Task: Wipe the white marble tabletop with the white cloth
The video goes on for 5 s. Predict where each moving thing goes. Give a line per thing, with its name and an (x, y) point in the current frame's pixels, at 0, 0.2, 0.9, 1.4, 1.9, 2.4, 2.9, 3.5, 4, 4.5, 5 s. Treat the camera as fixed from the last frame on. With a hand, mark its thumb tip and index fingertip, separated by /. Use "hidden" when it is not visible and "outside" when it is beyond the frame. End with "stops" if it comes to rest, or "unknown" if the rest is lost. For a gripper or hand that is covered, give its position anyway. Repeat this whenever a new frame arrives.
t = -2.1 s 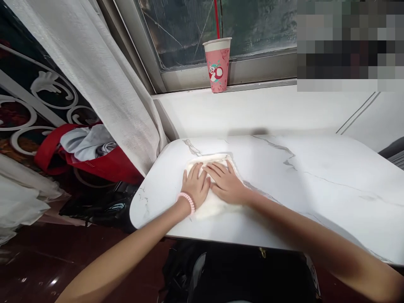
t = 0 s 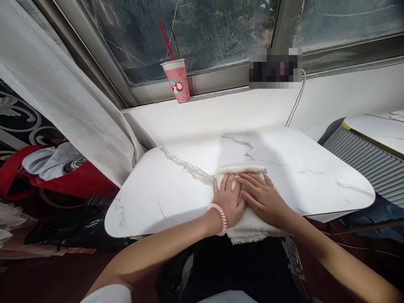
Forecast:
white cloth: (245, 202) (243, 187) (237, 144) (237, 143) (244, 154) (289, 193) (280, 158) (267, 140) (298, 160) (337, 180) (294, 145)
left hand: (243, 193)/(240, 178) (244, 181)/(242, 169) (237, 138)/(235, 135) (236, 137)/(235, 133) (246, 150)/(244, 142) (292, 185)/(282, 169) (282, 150)/(277, 143) (271, 132)/(267, 128) (302, 152)/(293, 144) (343, 172)/(332, 158) (298, 138)/(294, 133)
right hand: (240, 190)/(232, 179) (242, 177)/(234, 169) (236, 136)/(230, 135) (236, 135)/(231, 133) (244, 145)/(241, 141) (287, 181)/(279, 167) (278, 147)/(272, 143) (269, 130)/(264, 128) (299, 149)/(290, 143) (339, 166)/(326, 158) (296, 135)/(290, 133)

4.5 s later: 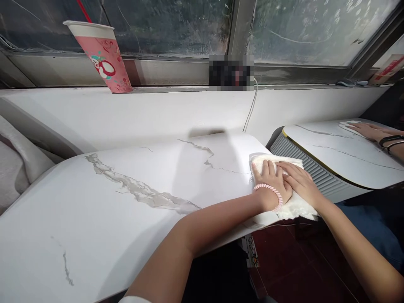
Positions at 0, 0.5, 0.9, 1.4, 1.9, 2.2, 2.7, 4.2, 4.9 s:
white cloth: (282, 187) (250, 153) (241, 142) (241, 142) (255, 157) (270, 177) (261, 195) (222, 147) (215, 158)
left hand: (286, 180)/(278, 166) (253, 147)/(250, 141) (241, 136)/(239, 131) (241, 136)/(238, 131) (257, 152)/(251, 143) (273, 171)/(267, 159) (262, 191)/(254, 173) (226, 144)/(222, 135) (218, 157)/(212, 146)
right hand: (284, 175)/(274, 166) (252, 143)/(247, 140) (241, 134)/(237, 131) (240, 134)/(237, 130) (255, 148)/(250, 142) (272, 166)/(265, 158) (260, 184)/(253, 172) (223, 139)/(221, 136) (215, 151)/(212, 149)

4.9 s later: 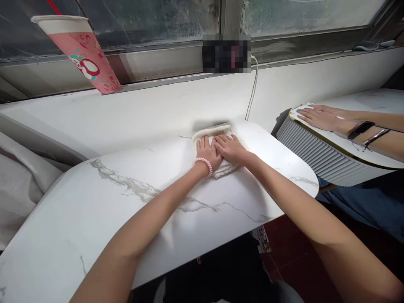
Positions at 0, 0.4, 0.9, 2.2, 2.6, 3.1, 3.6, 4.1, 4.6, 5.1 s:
white cloth: (217, 151) (230, 195) (191, 182) (170, 159) (164, 197) (138, 242) (133, 186) (131, 161) (121, 167) (109, 199)
left hand: (220, 149)/(214, 139) (233, 195)/(224, 173) (192, 172)/(189, 159) (163, 154)/(165, 145) (163, 191)/(163, 174) (134, 235)/(139, 207) (128, 183)/(137, 170) (126, 156)/(133, 150) (112, 162)/(121, 155) (100, 198)/(107, 182)
right hand: (216, 144)/(214, 142) (222, 179)/(218, 174) (186, 161)/(184, 169) (160, 149)/(159, 149) (156, 185)/(153, 179) (120, 232)/(120, 213) (116, 179)/(118, 172) (117, 150)/(120, 152) (103, 158)/(108, 156) (88, 196)/(89, 188)

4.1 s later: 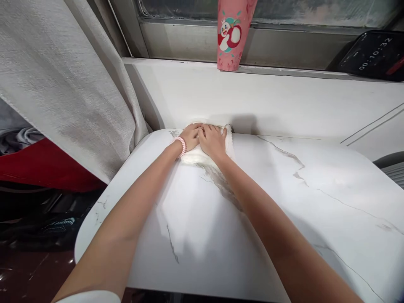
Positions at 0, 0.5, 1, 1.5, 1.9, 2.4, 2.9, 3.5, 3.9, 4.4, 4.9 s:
white cloth: (205, 144) (195, 146) (187, 175) (152, 247) (125, 225) (159, 159) (170, 142) (155, 172) (147, 253) (174, 184) (186, 146)
left hand: (203, 137)/(208, 133) (190, 139)/(196, 134) (179, 171)/(186, 157) (141, 234)/(154, 201) (116, 212)/(133, 186) (158, 151)/(166, 144) (165, 134)/(172, 130) (150, 165)/(159, 153) (134, 242)/(142, 208) (169, 178)/(177, 161) (182, 139)/(186, 132)
right hand: (202, 130)/(200, 131) (188, 132)/(188, 131) (178, 167)/(176, 158) (134, 236)/(135, 209) (106, 214)/(110, 191) (154, 146)/(152, 139) (163, 129)/(161, 124) (144, 162)/(145, 152) (121, 254)/(122, 219) (165, 177)/(164, 160) (181, 135)/(178, 129)

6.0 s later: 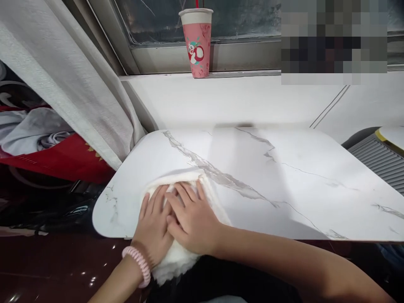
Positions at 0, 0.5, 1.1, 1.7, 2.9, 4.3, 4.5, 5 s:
white cloth: (180, 221) (197, 169) (208, 137) (220, 158) (240, 152) (269, 170) (298, 202) (310, 203)
left hand: (172, 213)/(178, 186) (191, 165)/(196, 152) (205, 132)/(208, 126) (216, 154)/(218, 143) (239, 148)/(239, 137) (272, 164)/(267, 150) (299, 196)/(287, 174) (315, 198)/(305, 175)
right hand: (169, 216)/(166, 193) (190, 161)/(187, 152) (205, 128)/(202, 124) (217, 151)/(214, 143) (234, 144)/(232, 139) (269, 162)/(263, 151) (293, 196)/(282, 176) (307, 194)/(297, 176)

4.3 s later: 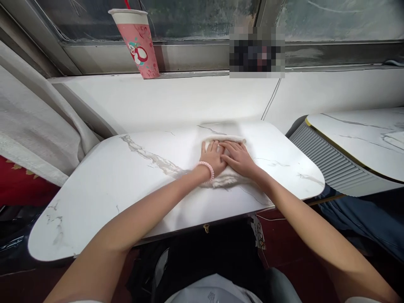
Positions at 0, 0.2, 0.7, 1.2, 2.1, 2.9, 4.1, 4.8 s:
white cloth: (225, 162) (244, 185) (253, 184) (223, 149) (225, 135) (265, 177) (251, 135) (256, 132)
left hand: (227, 157)/(223, 145) (245, 180)/(238, 163) (257, 179)/(251, 162) (227, 141)/(224, 134) (230, 128)/(226, 125) (271, 169)/(260, 155) (256, 129)/(252, 124) (263, 126)/(256, 121)
right hand: (222, 155)/(218, 146) (237, 180)/(230, 165) (248, 177)/(243, 163) (222, 138)/(218, 135) (228, 127)/(221, 123) (270, 164)/(256, 156) (255, 128)/(248, 123) (259, 126)/(251, 120)

